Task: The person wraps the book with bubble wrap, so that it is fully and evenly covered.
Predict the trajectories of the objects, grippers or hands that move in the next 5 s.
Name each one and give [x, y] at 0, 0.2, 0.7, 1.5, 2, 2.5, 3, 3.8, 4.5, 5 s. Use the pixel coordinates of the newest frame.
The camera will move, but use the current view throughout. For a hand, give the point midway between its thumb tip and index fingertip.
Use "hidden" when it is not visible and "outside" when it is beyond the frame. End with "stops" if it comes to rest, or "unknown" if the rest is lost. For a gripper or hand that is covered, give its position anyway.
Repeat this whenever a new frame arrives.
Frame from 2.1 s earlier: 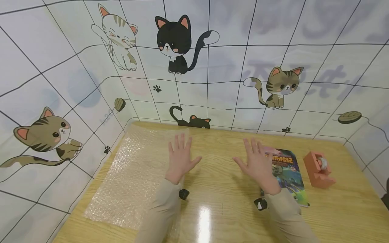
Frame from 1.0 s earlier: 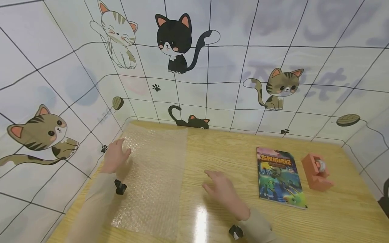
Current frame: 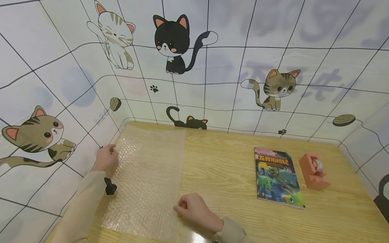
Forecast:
clear bubble wrap sheet: [141, 176] [142, 176] [153, 176] [178, 177] [193, 178] [203, 179] [210, 182] [212, 186] stops
left hand: [117, 149] [117, 148] [121, 153] [138, 168] [149, 176] [160, 181] [167, 184] [169, 181] [168, 176] [168, 169]
right hand: [178, 209] [179, 209] [199, 197] [232, 185] [248, 182] [261, 183] [267, 188] [269, 190] [270, 189] [278, 185]

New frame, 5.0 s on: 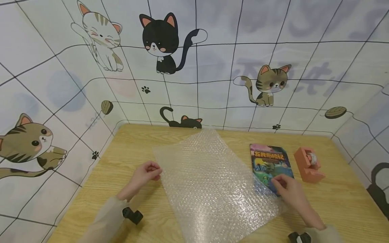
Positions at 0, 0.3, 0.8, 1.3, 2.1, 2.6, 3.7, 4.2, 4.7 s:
left hand: [163, 170] [172, 166] [191, 159] [213, 155] [250, 153] [255, 155] [260, 154] [263, 152] [266, 150]
right hand: [274, 181] [279, 180] [290, 180] [297, 183] [300, 182] [300, 178] [295, 180] stops

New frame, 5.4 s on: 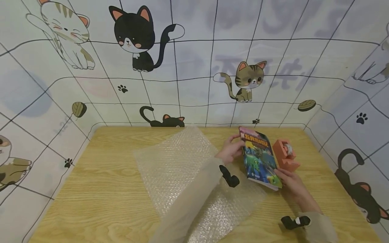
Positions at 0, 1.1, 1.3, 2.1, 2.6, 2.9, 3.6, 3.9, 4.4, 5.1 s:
book with colorful cover: [260, 157] [251, 150] [243, 149] [214, 152] [199, 159] [192, 163] [188, 168] [188, 170] [191, 170] [199, 168]
left hand: [246, 140] [233, 133] [226, 131] [197, 137] [182, 145] [176, 151] [173, 158] [174, 160] [177, 163] [187, 159]
right hand: [279, 170] [274, 161] [265, 159] [234, 161] [222, 164] [215, 169] [210, 174] [210, 176] [213, 176] [221, 175]

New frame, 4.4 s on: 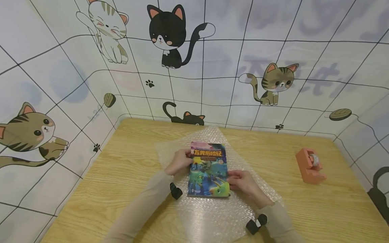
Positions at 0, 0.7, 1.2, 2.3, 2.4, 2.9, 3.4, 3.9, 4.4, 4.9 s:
clear bubble wrap sheet: [213, 182] [213, 182] [213, 182] [213, 182] [213, 182] [213, 182] [213, 182] [213, 182] [220, 177] [219, 177]
book with colorful cover: [208, 169] [217, 168] stops
left hand: [196, 160] [205, 158] [205, 158] [205, 167] stops
right hand: [230, 178] [238, 177] [238, 178] [233, 192] [228, 202] [215, 235] outside outside outside outside

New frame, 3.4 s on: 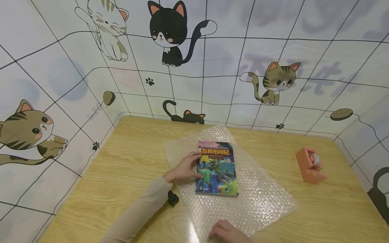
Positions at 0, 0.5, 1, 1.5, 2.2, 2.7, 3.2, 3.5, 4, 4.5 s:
clear bubble wrap sheet: [222, 180] [222, 180] [223, 179] [222, 180] [220, 177] [220, 173] stops
right hand: outside outside outside outside [223, 208] [225, 186] [224, 168] [224, 163] [221, 156] [219, 156]

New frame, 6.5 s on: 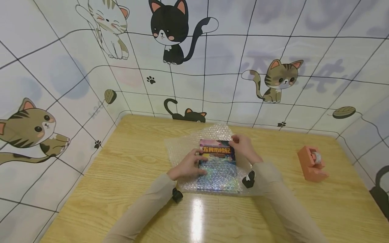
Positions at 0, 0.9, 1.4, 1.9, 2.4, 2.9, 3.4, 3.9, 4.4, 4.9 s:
right hand: [233, 140] [233, 131] [231, 133] [231, 143] [232, 148] [232, 150] [234, 148] [256, 155] [276, 173] [281, 181]

